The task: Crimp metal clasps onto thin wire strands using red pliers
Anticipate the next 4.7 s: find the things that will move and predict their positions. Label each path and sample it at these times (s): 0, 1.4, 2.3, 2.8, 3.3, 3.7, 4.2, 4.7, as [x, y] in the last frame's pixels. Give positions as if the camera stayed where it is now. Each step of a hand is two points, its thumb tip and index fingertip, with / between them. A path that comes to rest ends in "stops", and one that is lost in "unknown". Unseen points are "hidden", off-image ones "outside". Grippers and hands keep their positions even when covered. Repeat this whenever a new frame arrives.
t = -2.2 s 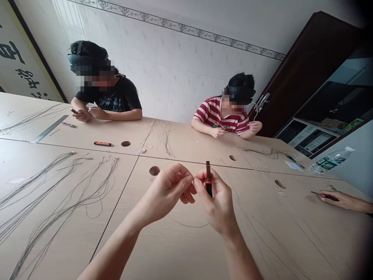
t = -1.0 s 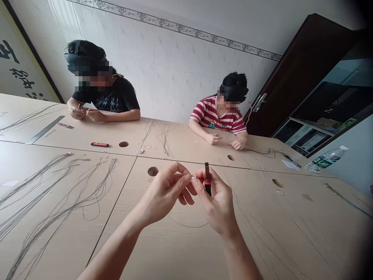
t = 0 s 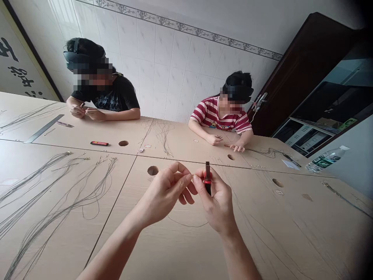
left hand: [194, 173]/[190, 183] [189, 175]/[187, 184] [187, 179]/[188, 183] [188, 180]/[185, 188] [190, 180]/[187, 187] [189, 179]/[186, 188] [188, 180]/[186, 189] [181, 179]/[186, 179]
right hand: [195, 176]/[195, 182] [197, 177]/[196, 181] [195, 181]/[197, 188] [194, 182]/[197, 190] [193, 183]/[195, 190] [192, 183]/[194, 189] [192, 182]/[196, 193] [194, 183]/[199, 192]

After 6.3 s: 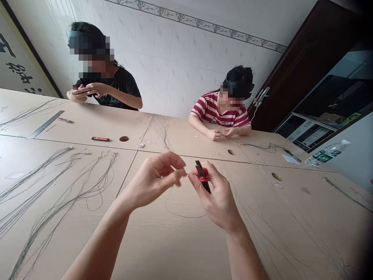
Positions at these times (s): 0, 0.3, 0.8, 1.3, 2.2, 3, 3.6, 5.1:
red and black pliers: [203, 178] [204, 178] [201, 180] [201, 180] [201, 182] [201, 183] [200, 176] [199, 163]
thin wire strand: [183, 216] [186, 204] [186, 206] [185, 206] [186, 206] [187, 206] [186, 203] [179, 203]
left hand: [183, 171]/[183, 171] [179, 171]/[178, 179] [182, 175]/[181, 183] [180, 177]/[181, 183] [181, 176]/[181, 184] [181, 176]/[181, 184] [183, 171]/[181, 180] [178, 181]/[181, 185]
right hand: [192, 174]/[195, 182] [193, 174]/[196, 182] [191, 177]/[194, 184] [191, 179]/[193, 184] [190, 179]/[194, 184] [191, 179]/[195, 185] [188, 172]/[192, 181] [188, 161]/[190, 169]

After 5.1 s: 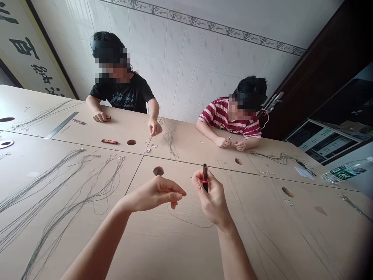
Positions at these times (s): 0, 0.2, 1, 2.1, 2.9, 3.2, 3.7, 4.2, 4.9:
red and black pliers: [205, 180] [204, 180] [204, 173] [195, 204] [201, 195] [208, 182] [210, 176] [202, 177] [216, 172]
thin wire strand: [184, 220] [181, 219] [183, 194] [157, 187] [173, 194] [182, 195] [191, 185] [195, 202] [209, 213]
left hand: [183, 196]/[186, 199] [181, 181]/[183, 163] [182, 219]/outside [104, 152]/[110, 138] [167, 159]/[181, 170] [179, 167]/[189, 185] [189, 188]/[189, 223] [198, 217]/[190, 275] [210, 249]/outside
right hand: [194, 177]/[196, 185] [193, 177]/[195, 185] [193, 170]/[191, 178] [189, 195]/[186, 206] [189, 187]/[189, 197] [199, 174]/[195, 184] [202, 166]/[200, 177] [191, 169]/[190, 179] [211, 163]/[207, 171]

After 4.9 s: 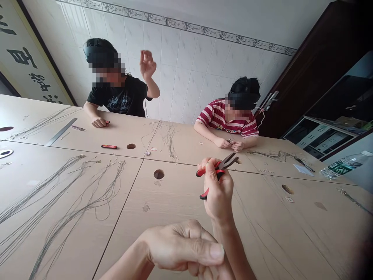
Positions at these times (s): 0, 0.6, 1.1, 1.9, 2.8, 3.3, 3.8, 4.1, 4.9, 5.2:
red and black pliers: [214, 172] [218, 182] [192, 181] [184, 194] [194, 183] [194, 184] stops
thin wire strand: [210, 212] [200, 204] [172, 198] [161, 186] [179, 179] [180, 181] [177, 180] stops
left hand: [211, 246]/outside [200, 248]/outside [163, 214]/outside [145, 156]/[159, 152] [176, 175]/[177, 185] [178, 179]/[175, 191] [172, 179]/[169, 188] [171, 177]/[168, 187] [173, 178]/[169, 189] [173, 181]/[169, 191]
right hand: [209, 163]/[206, 172] [219, 168]/[222, 169] [191, 167]/[193, 171] [175, 185]/[173, 194] [184, 178]/[184, 182] [184, 179]/[184, 183] [182, 180]/[180, 180] [179, 182]/[176, 180] [179, 182]/[180, 190] [179, 183]/[181, 192]

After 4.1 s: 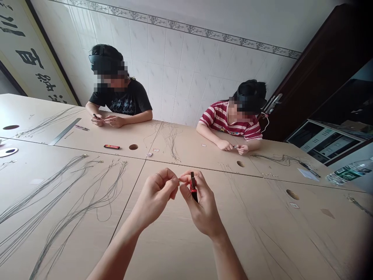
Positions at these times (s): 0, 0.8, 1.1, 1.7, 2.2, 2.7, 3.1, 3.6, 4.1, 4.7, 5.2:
red and black pliers: [194, 188] [196, 189] [196, 189] [199, 192] [200, 196] [200, 192] [199, 193] [201, 197] [203, 192] [196, 203] [196, 200]
thin wire strand: [180, 183] [181, 184] [181, 185] [183, 188] [183, 191] [184, 187] [185, 185] [186, 183] [187, 184] [180, 180] [180, 179]
left hand: [175, 180]/[172, 190] [177, 181]/[173, 192] [177, 184]/[173, 195] [179, 186]/[175, 195] [181, 190]/[177, 194] [181, 184]/[176, 193] [182, 179]/[180, 191] [182, 183]/[179, 192] [183, 185]/[179, 193] [176, 180]/[173, 187] [177, 178]/[174, 186]
right hand: [183, 185]/[180, 183] [183, 186]/[184, 193] [184, 186]/[185, 196] [186, 189]/[188, 197] [185, 193]/[187, 198] [187, 190]/[189, 197] [188, 186]/[190, 197] [189, 185]/[191, 196] [192, 183]/[192, 189] [199, 190]/[194, 190] [188, 214]/[193, 184]

